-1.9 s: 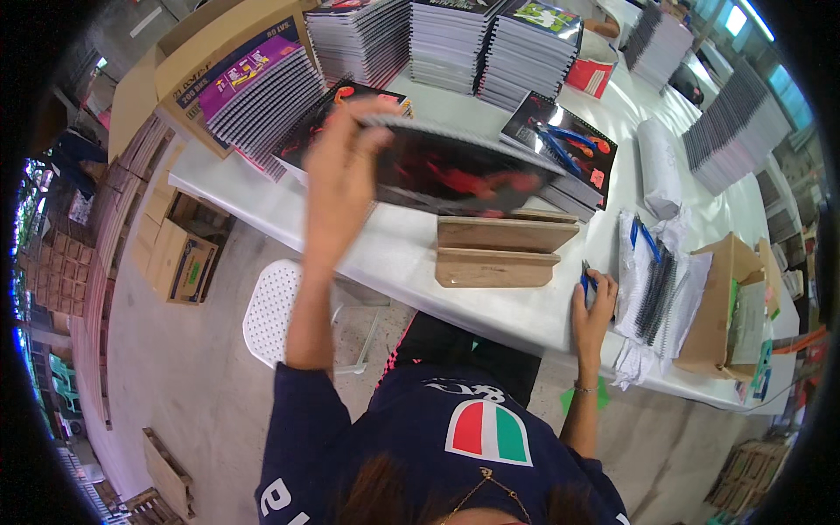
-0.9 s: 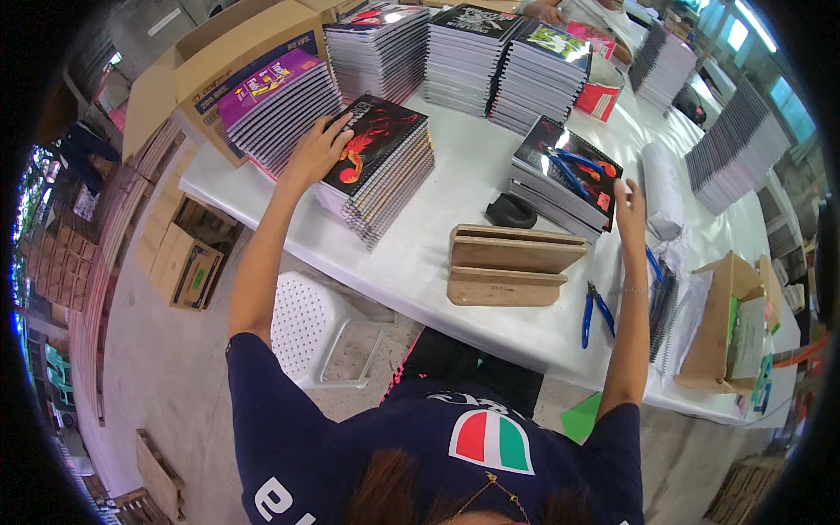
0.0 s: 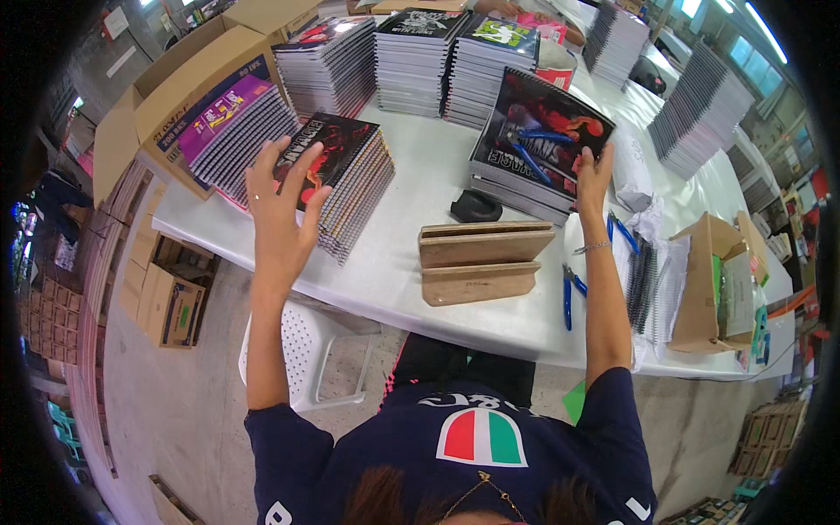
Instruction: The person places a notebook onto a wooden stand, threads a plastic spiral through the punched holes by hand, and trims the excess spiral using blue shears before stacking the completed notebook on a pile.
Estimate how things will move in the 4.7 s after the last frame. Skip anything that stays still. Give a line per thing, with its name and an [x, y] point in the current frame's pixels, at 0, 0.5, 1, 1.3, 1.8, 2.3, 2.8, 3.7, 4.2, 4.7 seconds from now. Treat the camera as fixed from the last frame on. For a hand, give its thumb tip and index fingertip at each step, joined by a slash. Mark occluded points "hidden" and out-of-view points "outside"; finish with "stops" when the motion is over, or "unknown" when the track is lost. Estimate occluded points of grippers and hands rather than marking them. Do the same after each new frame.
black notebook with red scorpion cover: [554, 112] [597, 196] [469, 226] [435, 232] [450, 232] [460, 232] [445, 226] [443, 231] [439, 232] [435, 234]
slotted wooden stand: [482, 261] [482, 261] [487, 269] [449, 274] [424, 269] stops
spiral binding coil: hidden hidden hidden hidden hidden [689, 296] [547, 247] [549, 259] [549, 284] [549, 279]
left hand: [324, 188]/[317, 148] [384, 243]/[379, 212] [442, 248]/[415, 211] [402, 240]/[379, 201] [400, 217]/[388, 183] [516, 260]/[501, 211] [526, 254]/[516, 240] [530, 262]/[518, 243] [523, 283]/[529, 266] [515, 278]/[519, 260]
right hand: [585, 147]/[594, 138] [614, 219]/[628, 203] [543, 264]/[547, 225] [651, 307]/[665, 294] [644, 313]/[648, 323] [702, 294]/[704, 287] [550, 252]/[549, 240] [548, 259]/[545, 254] [537, 235]/[527, 235] [498, 231]/[483, 219]

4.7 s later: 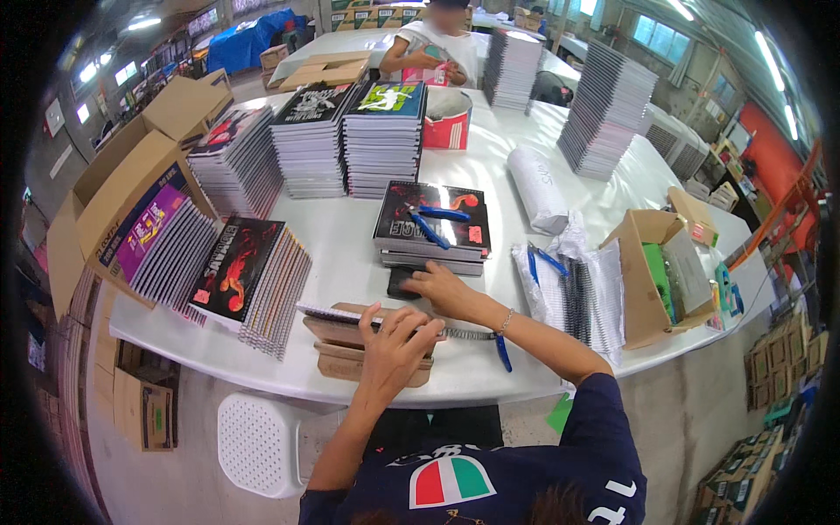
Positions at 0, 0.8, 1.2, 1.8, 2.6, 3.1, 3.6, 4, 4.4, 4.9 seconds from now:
black notebook with red scorpion cover: [352, 319] [353, 315] [372, 315] [370, 307] [370, 315] [371, 318] [365, 313] [360, 315] [376, 314] [376, 306]
black rubber pad: [404, 282] [450, 295] [443, 300] [443, 346] [423, 360] [404, 306] [399, 357] [387, 328] [381, 295] [368, 276]
slotted wooden stand: [352, 352] [352, 352] [371, 347] [376, 336] [372, 340] [374, 342] [368, 340] [373, 343] [385, 342] [378, 338]
spiral binding coil: [470, 335] [468, 329] [465, 326] [487, 363] [476, 374] [453, 345] [465, 365] [443, 349] [436, 331] [414, 313]
left hand: [438, 342]/[437, 325] [438, 334]/[420, 316] [411, 332]/[383, 314] [397, 334]/[381, 313] [399, 330]/[372, 304] [399, 329]/[364, 295] [395, 332]/[356, 297] [396, 330]/[345, 292] [380, 323]/[346, 281] [359, 300]/[322, 268]
right hand: [422, 294]/[404, 287] [486, 275]/[469, 291] [458, 313]/[470, 302] [477, 372]/[478, 345] [448, 369]/[452, 344] [416, 324]/[432, 307] [416, 344]/[423, 321] [413, 351]/[420, 330] [395, 295]/[410, 286] [376, 274]/[393, 277]

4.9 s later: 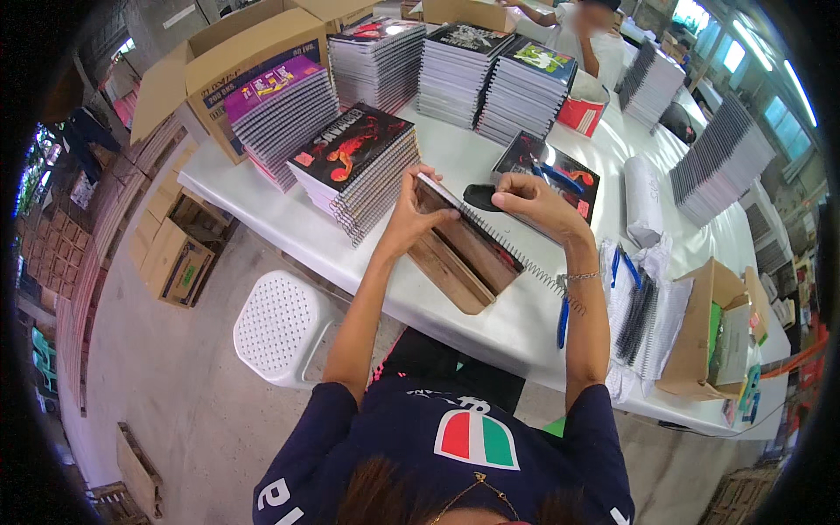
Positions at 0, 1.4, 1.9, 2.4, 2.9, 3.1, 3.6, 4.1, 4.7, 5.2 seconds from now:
black notebook with red scorpion cover: [470, 234] [468, 229] [468, 226] [470, 223] [469, 227] [467, 223] [497, 233] [505, 235] stops
blue-handled shears: [563, 322] [563, 322] hidden hidden hidden hidden [568, 299] [573, 313] [454, 275] [472, 295]
black rubber pad: [483, 197] [483, 185] [472, 187] [465, 184] [462, 177] [441, 179] [476, 215] stops
slotted wooden stand: [459, 262] [459, 263] [459, 263] [459, 263] [459, 263] [459, 263] [495, 274] [496, 273] stops
spiral binding coil: [509, 249] [499, 243] [490, 235] [486, 225] [485, 229] [476, 219] [500, 225] [509, 229] stops
left hand: [457, 220]/[434, 179] [433, 202]/[431, 181] [432, 198]/[431, 174] [436, 191]/[433, 159] [439, 197]/[431, 158] [435, 195]/[426, 158] [455, 239]/[438, 214] [456, 238]/[449, 230] [456, 245]/[460, 227] [448, 242]/[460, 222]
right hand: [491, 199]/[502, 209] [488, 170]/[486, 186] [459, 185]/[482, 193] [451, 186]/[479, 189] [461, 148]/[473, 180] [440, 176]/[462, 193] [559, 297]/[581, 288] [559, 316]/[571, 298] [445, 296]/[473, 258] [465, 301]/[457, 287]

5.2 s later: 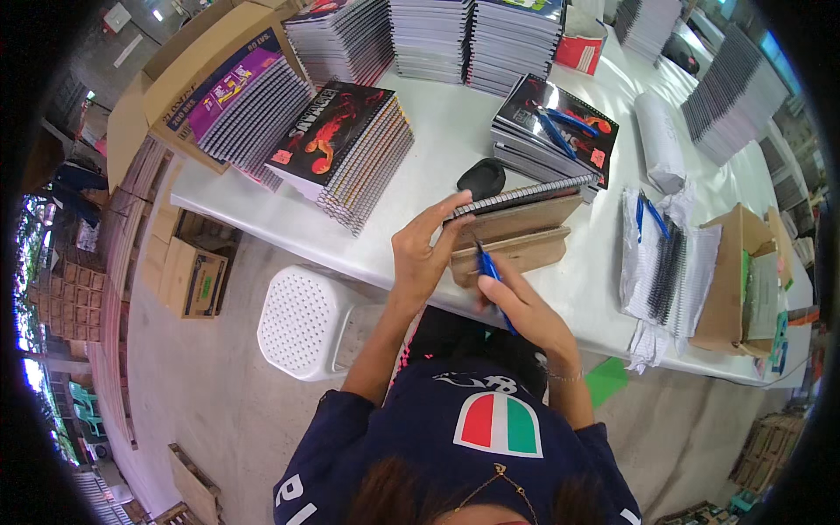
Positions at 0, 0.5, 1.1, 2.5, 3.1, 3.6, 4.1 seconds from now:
black notebook with red scorpion cover: [518, 199] [395, 113] [328, 126] stops
black notebook with red scorpion cover: hidden hidden hidden [580, 83] [606, 164] [522, 194] [466, 209]
blue-handled shears: [490, 273] [595, 272] [601, 283] stops
slotted wooden stand: [514, 240] [514, 240] [514, 240] [514, 240] [514, 240] [514, 240] [470, 251]
spiral binding coil: [518, 193] [339, 58] [292, 108] hidden hidden hidden hidden
left hand: [455, 217]/[464, 193] [287, 116]/[284, 106] [269, 141]/[263, 140] [273, 147]/[263, 140] [364, 201]/[367, 192] [478, 230]/[447, 192] [425, 218]/[413, 181]
right hand: [483, 281]/[473, 264] [586, 278]/[605, 260] [600, 251]/[614, 229] [620, 92]/[622, 84] [667, 166]/[669, 154] [585, 183]/[581, 165] [677, 306]/[688, 306]

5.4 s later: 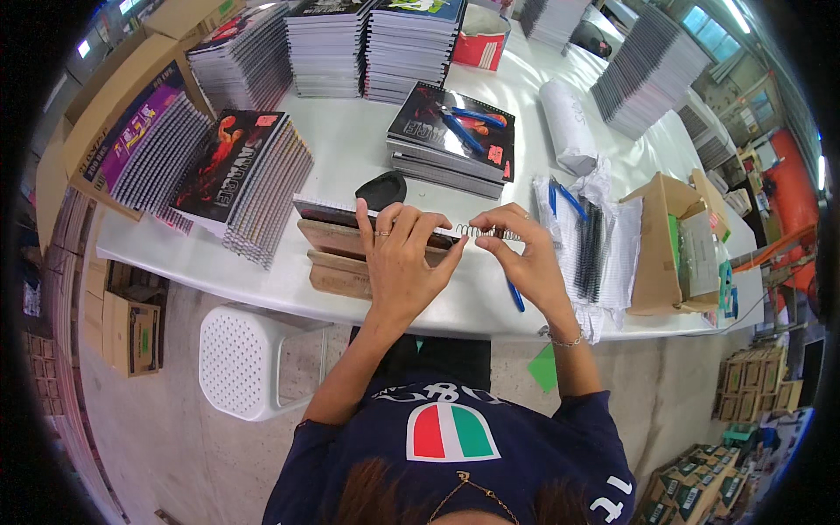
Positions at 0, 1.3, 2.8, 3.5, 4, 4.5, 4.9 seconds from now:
black notebook with red scorpion cover: [357, 218] [350, 218] [356, 221] [365, 229] [376, 230] [344, 221] [374, 233]
black rubber pad: [382, 189] [383, 191] [448, 230] [440, 272] [414, 227] [400, 259] [411, 227]
slotted wooden stand: [348, 260] [348, 260] [359, 256] [355, 264] [355, 263] [341, 257] [373, 269]
spiral binding coil: [488, 232] [480, 251] [477, 284] [489, 309] [457, 278] [473, 296] [447, 267]
left hand: [457, 241]/[442, 228] [457, 254]/[452, 240] [411, 252]/[396, 229] [411, 259]/[389, 219] [416, 263]/[380, 219] [405, 265]/[361, 220] [386, 248]/[353, 204]
right hand: [481, 242]/[476, 225] [422, 211]/[407, 192] [480, 284]/[484, 256] [463, 274]/[471, 257] [460, 280]/[462, 261] [435, 299]/[439, 265] [437, 240]/[440, 227]

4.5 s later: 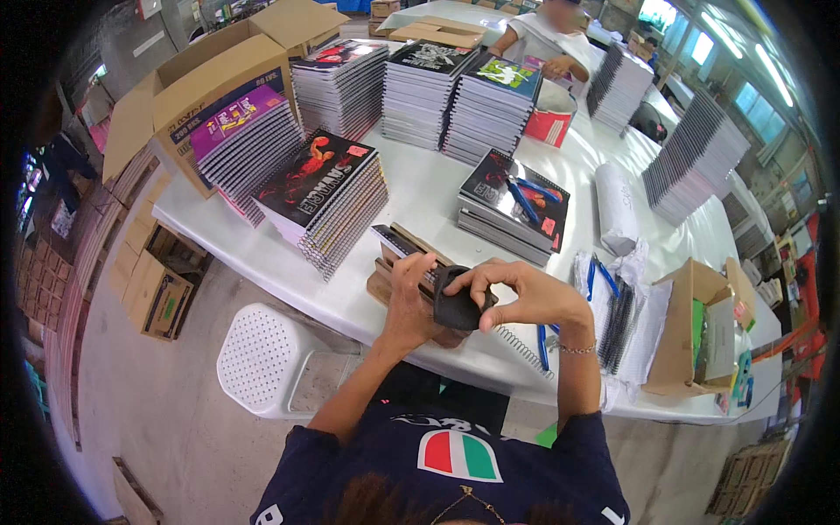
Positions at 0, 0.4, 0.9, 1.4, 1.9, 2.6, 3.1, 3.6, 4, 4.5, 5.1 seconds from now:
black notebook with red scorpion cover: [413, 257] [437, 274] [425, 271] [443, 275] [442, 282] [443, 275] [442, 259] [445, 252] [448, 257] [438, 257] [441, 255]
black rubber pad: [458, 298] [472, 274] [450, 276] [450, 222] [433, 265] [441, 247] [445, 225] [459, 228] [461, 235] [451, 199] [437, 223]
slotted wooden stand: [404, 286] [430, 304] stops
spiral binding coil: [512, 340] [495, 313] [501, 310] [485, 295] [479, 304] [481, 291] [478, 268] [477, 257] [475, 258] [460, 258] [456, 251]
left hand: [455, 308]/[430, 259] [442, 290]/[426, 244] [420, 261]/[396, 229] [415, 261]/[397, 235] [420, 260]/[398, 236] [417, 258]/[398, 232] [417, 250]/[404, 226] [420, 241]/[405, 205] [413, 233]/[404, 201] [404, 227]/[394, 193] [406, 226]/[395, 190]
right hand: [480, 336]/[489, 310] [492, 288]/[496, 279] [469, 289]/[476, 277] [450, 247]/[465, 243] [460, 260]/[462, 255] [450, 245]/[452, 252] [449, 237]/[459, 239] [452, 232]/[469, 237] [458, 230]/[477, 239] [454, 188]/[446, 222] [435, 214]/[443, 215]

